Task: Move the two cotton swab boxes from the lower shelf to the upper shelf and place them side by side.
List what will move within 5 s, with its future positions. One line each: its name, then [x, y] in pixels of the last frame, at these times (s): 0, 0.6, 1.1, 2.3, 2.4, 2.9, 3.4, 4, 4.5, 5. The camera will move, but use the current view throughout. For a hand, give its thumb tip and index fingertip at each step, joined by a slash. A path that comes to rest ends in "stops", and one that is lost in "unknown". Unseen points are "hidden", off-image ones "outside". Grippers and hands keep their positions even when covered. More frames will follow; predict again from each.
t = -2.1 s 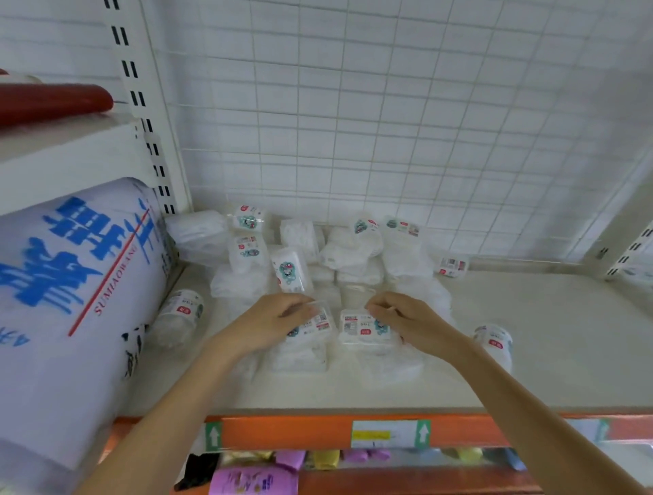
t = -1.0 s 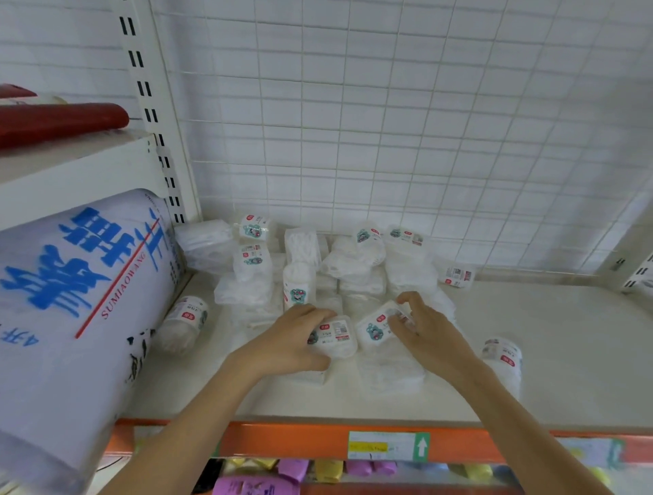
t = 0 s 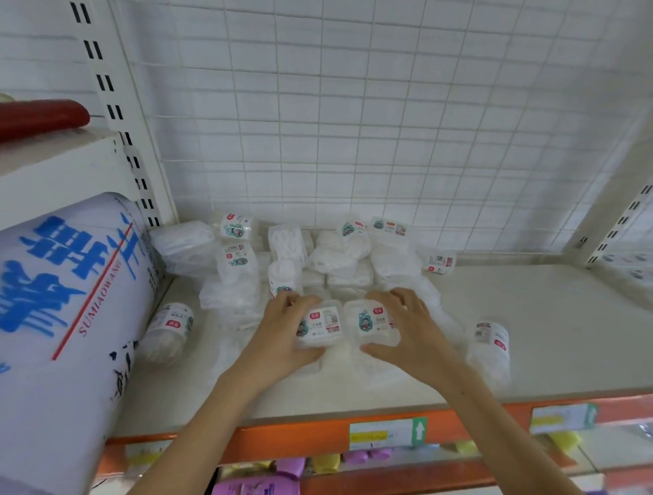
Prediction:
clear rectangular cotton swab box: [319, 324] [535, 383] outside outside outside outside outside outside outside outside
clear rectangular cotton swab box: [369, 322] [636, 431] outside outside outside outside outside outside outside outside
left hand: [326, 350]/[324, 301] [531, 416]/[541, 352] outside outside outside outside outside outside outside outside
right hand: [361, 344]/[366, 291] [602, 453]/[637, 386] outside outside outside outside outside outside outside outside

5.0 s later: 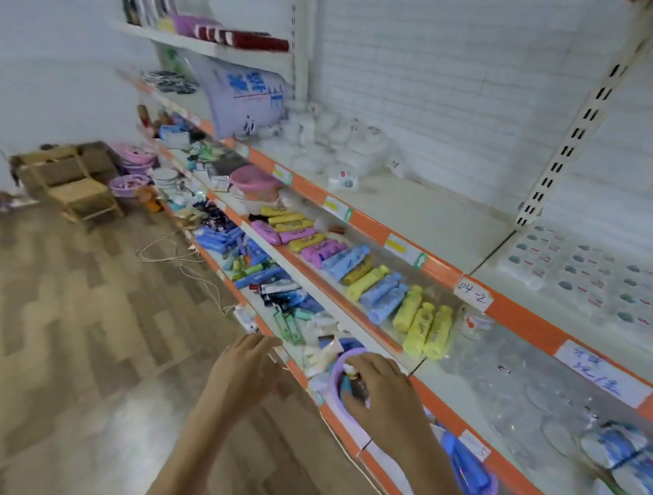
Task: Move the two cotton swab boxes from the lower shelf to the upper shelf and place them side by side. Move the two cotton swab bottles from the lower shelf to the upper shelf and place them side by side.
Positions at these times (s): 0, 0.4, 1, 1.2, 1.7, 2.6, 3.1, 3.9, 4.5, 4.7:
round cotton swab bottle: [267, 132] [267, 132] [267, 132] [267, 132] [267, 132] [277, 124] [273, 130] [276, 129] [297, 138] [309, 166]
round cotton swab bottle: [305, 130] [305, 130] [305, 130] [305, 130] [305, 130] [297, 133] [291, 133] [287, 130] [311, 161] [318, 196]
left hand: [277, 368]/[281, 352] [195, 283]/[197, 271] [231, 180]/[236, 173] [250, 142]/[256, 142] [279, 131]/[274, 121] [277, 130]/[283, 121] [273, 134]/[291, 115] [279, 124]/[284, 119] [301, 130]/[317, 140] [315, 163]/[327, 167]
right hand: [343, 389]/[342, 367] [250, 287]/[256, 269] [269, 180]/[274, 176] [292, 146]/[294, 139] [299, 128]/[314, 118] [294, 120]/[300, 123] [278, 135]/[287, 121] [281, 115]/[292, 121] [308, 137]/[322, 148] [314, 170]/[331, 181]

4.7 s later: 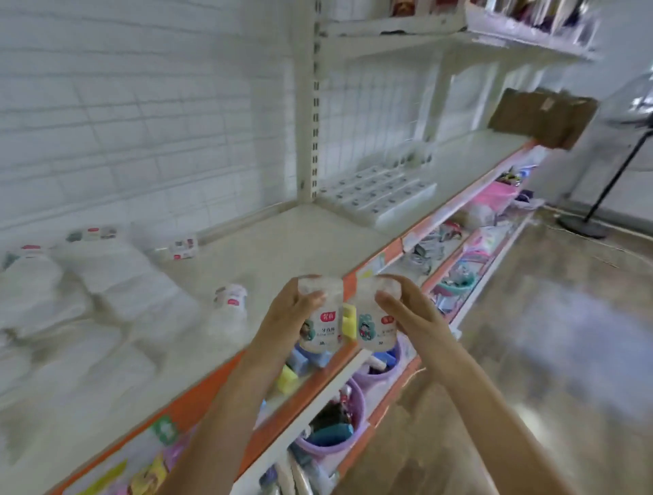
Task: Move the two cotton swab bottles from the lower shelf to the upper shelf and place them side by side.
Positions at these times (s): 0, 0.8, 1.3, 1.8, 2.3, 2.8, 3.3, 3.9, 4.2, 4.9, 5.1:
round cotton swab bottle: [320, 314] [548, 290] [541, 210] [487, 158] [423, 153] [417, 162] stops
round cotton swab bottle: [377, 314] [601, 314] [584, 229] [524, 162] [439, 147] [420, 159] stops
left hand: [330, 298]/[329, 286] [567, 279]/[545, 275] [554, 200]/[537, 200] [486, 155]/[482, 147] [426, 150]/[414, 145] [421, 158]/[405, 152] [419, 155]/[406, 150] [417, 154]/[403, 150] [415, 155]/[403, 150] [451, 166]/[436, 168] [467, 169]/[453, 173]
right hand: [372, 293]/[371, 284] [616, 297]/[605, 292] [596, 212]/[584, 214] [535, 149]/[522, 147] [447, 137]/[436, 131] [426, 152]/[419, 147] [425, 151]/[417, 148] [423, 151]/[417, 147] [423, 150]/[417, 147] [460, 161]/[452, 157] [484, 166]/[473, 168]

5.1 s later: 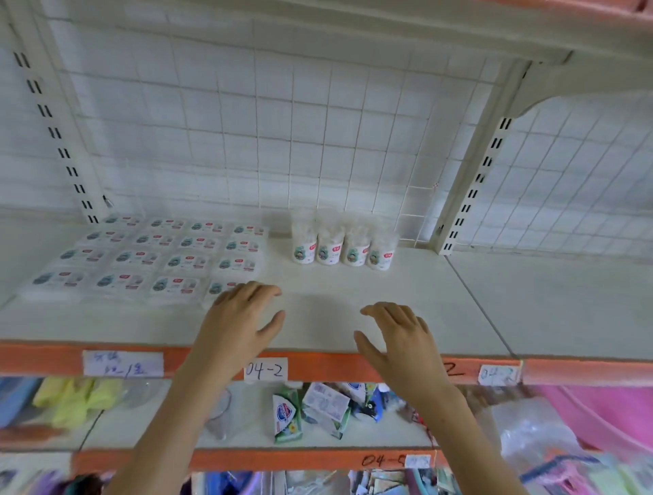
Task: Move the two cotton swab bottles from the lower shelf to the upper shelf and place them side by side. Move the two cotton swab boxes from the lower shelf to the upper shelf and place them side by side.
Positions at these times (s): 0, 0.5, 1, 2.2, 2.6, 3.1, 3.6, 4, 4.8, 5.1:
left hand: [281, 313]/[274, 301] outside unknown
right hand: [358, 333]/[363, 320] outside unknown

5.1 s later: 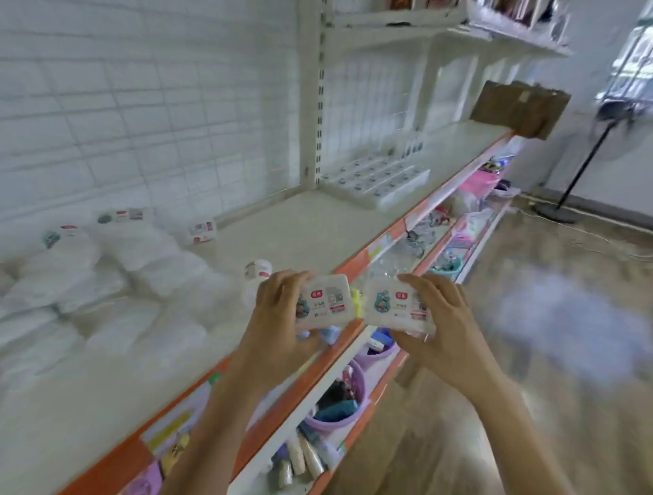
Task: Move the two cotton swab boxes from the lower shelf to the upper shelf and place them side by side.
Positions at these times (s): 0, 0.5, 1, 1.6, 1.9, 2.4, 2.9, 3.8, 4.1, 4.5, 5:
clear rectangular cotton swab box: [324, 302] [475, 287] [481, 221] [434, 178] [429, 182] [430, 183] [428, 183] [429, 181] [429, 181] [429, 181] hidden
clear rectangular cotton swab box: [396, 305] [544, 313] [522, 247] [461, 169] [439, 175] [438, 175] [436, 177] [435, 176] [435, 176] [435, 176] hidden
left hand: [320, 327]/[313, 275] [470, 305]/[465, 264] [496, 230]/[470, 208] [440, 185]/[426, 167] [437, 188]/[417, 173] [433, 188]/[420, 178] [432, 188]/[417, 178] [447, 183]/[435, 180] [501, 220]/[484, 227] [594, 284]/[571, 301] outside/[631, 437]
right hand: [393, 334]/[399, 276] [540, 336]/[548, 288] [521, 258]/[522, 225] [464, 178]/[458, 156] [446, 179]/[432, 162] [448, 179]/[440, 170] [445, 181]/[440, 173] [462, 175]/[451, 171] [500, 218]/[485, 208] [564, 265]/[546, 263] [579, 353]/[556, 352]

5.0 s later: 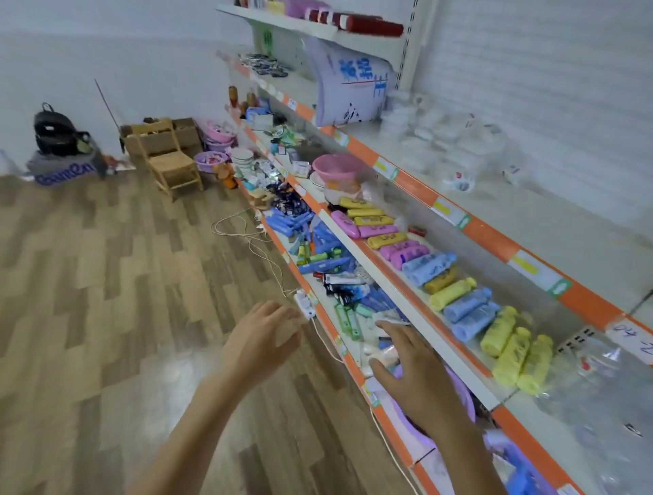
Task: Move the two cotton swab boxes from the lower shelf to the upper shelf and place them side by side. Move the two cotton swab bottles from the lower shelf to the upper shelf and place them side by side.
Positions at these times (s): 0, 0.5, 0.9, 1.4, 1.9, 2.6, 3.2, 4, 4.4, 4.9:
clear rectangular cotton swab box: hidden hidden [394, 117] [394, 117] [388, 114] [388, 130] [387, 129] [395, 112] [425, 160] [418, 272]
clear rectangular cotton swab box: hidden hidden [393, 125] [393, 125] [389, 122] [396, 130] [389, 132] [411, 115] [425, 173] [389, 296]
left hand: [301, 332]/[299, 324] [314, 252]/[313, 243] [372, 147]/[374, 138] [392, 125]/[388, 106] [389, 115]/[387, 112] [383, 122]/[380, 128] [382, 131]/[390, 127] [386, 118]/[403, 104] [410, 156]/[441, 153] [393, 256]/[446, 274]
right hand: [370, 355]/[375, 320] [359, 257]/[365, 242] [402, 152]/[405, 144] [395, 127]/[405, 119] [382, 127]/[397, 120] [405, 123]/[407, 125] [384, 141]/[395, 125] [405, 126]/[422, 110] [409, 178]/[449, 170] [368, 292]/[424, 298]

